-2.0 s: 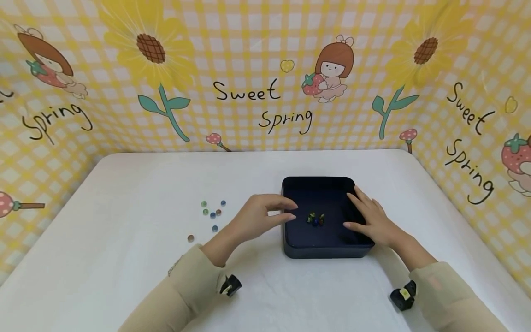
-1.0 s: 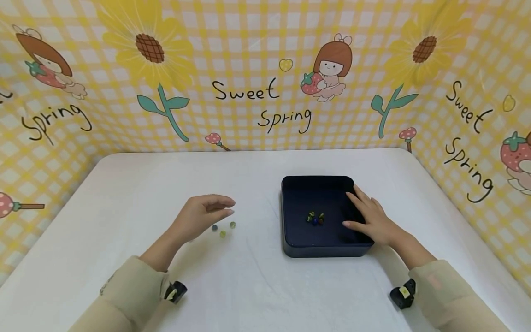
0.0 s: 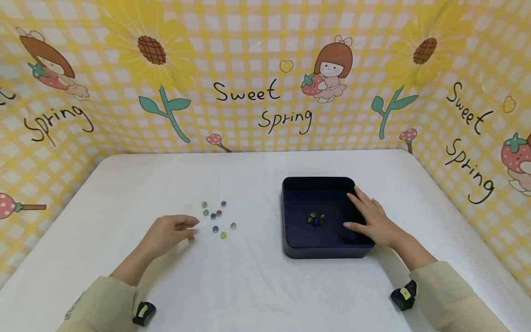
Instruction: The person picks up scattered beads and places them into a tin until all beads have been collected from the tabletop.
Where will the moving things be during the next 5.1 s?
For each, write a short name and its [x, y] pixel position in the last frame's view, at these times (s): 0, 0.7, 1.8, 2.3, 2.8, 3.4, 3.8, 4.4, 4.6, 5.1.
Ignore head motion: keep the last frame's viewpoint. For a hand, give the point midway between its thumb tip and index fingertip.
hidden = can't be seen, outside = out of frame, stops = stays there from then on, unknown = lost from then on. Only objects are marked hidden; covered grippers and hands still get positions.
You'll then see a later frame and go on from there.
amber glass marble: [191, 239] [191, 238] [210, 234] [239, 228] [268, 220] [297, 216] [310, 213] [317, 207] [321, 206] [322, 208]
left hand: [191, 226] [188, 235] [203, 234] [230, 228] [259, 220] [288, 215] [300, 212] [309, 205] [312, 205] [314, 207]

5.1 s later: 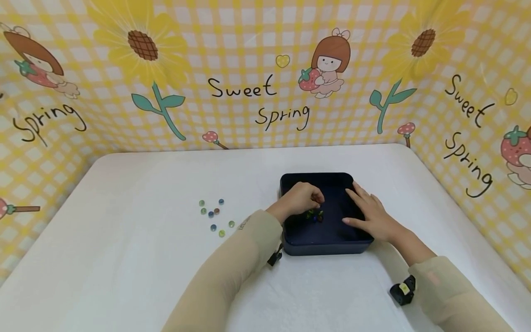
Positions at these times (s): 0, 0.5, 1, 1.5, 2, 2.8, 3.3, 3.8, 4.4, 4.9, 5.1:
left hand: [312, 204] [310, 208] [311, 208] [313, 206] [310, 206] [290, 212] [269, 216] [245, 217] [222, 224] [213, 225] [211, 224]

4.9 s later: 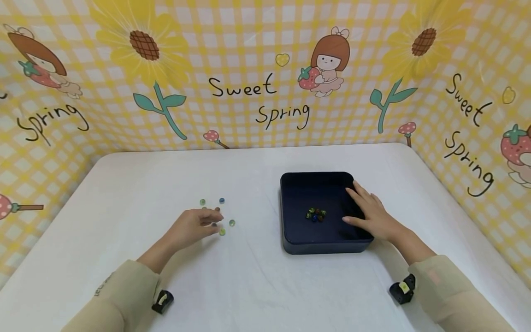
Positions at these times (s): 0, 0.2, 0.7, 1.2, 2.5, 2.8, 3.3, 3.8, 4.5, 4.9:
blue glass marble: [214, 224] [214, 224] [214, 224] [214, 225] [234, 214] [255, 211] [288, 207] [307, 207] [318, 202] [317, 201]
left hand: [213, 223] [211, 223] [207, 224] [207, 226] [227, 214] [246, 211] [279, 206] [297, 207] [309, 202] [308, 201]

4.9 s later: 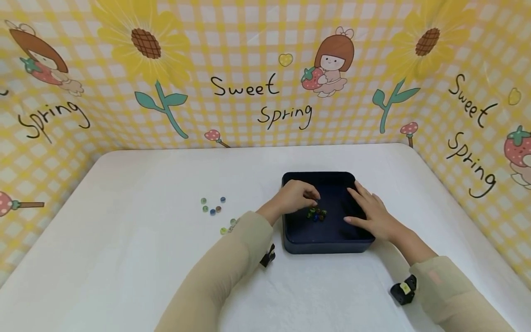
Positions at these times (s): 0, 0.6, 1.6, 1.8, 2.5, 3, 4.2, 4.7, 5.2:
blue glass marble: [318, 201] [313, 208] hidden hidden [306, 212] stops
left hand: [309, 201] [304, 206] [308, 203] [305, 200] [280, 201] [260, 205] [206, 197] [198, 197] [197, 199]

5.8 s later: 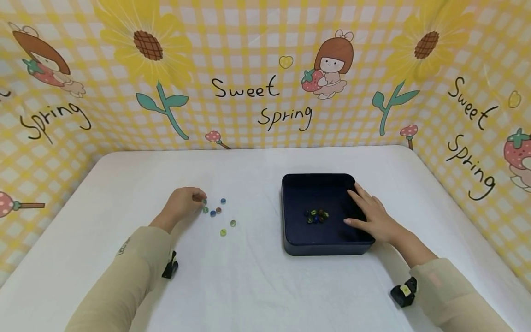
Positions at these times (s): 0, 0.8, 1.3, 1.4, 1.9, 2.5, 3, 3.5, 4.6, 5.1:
green glass marble: [204, 201] [200, 191] [211, 191] [215, 192] [243, 192] [279, 197] [304, 201] [314, 203] [313, 208] [313, 210]
left hand: [196, 201] [194, 192] [204, 191] [208, 191] [235, 191] [270, 197] [295, 201] [305, 202] [303, 206] [303, 206]

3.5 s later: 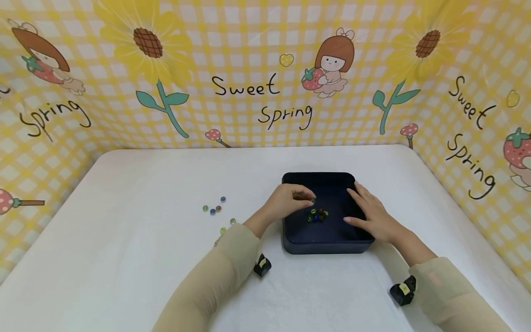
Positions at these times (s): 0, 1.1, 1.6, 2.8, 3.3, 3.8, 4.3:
left hand: [304, 201] [303, 204] [302, 205] [300, 203] [284, 206] [263, 206] [240, 214]

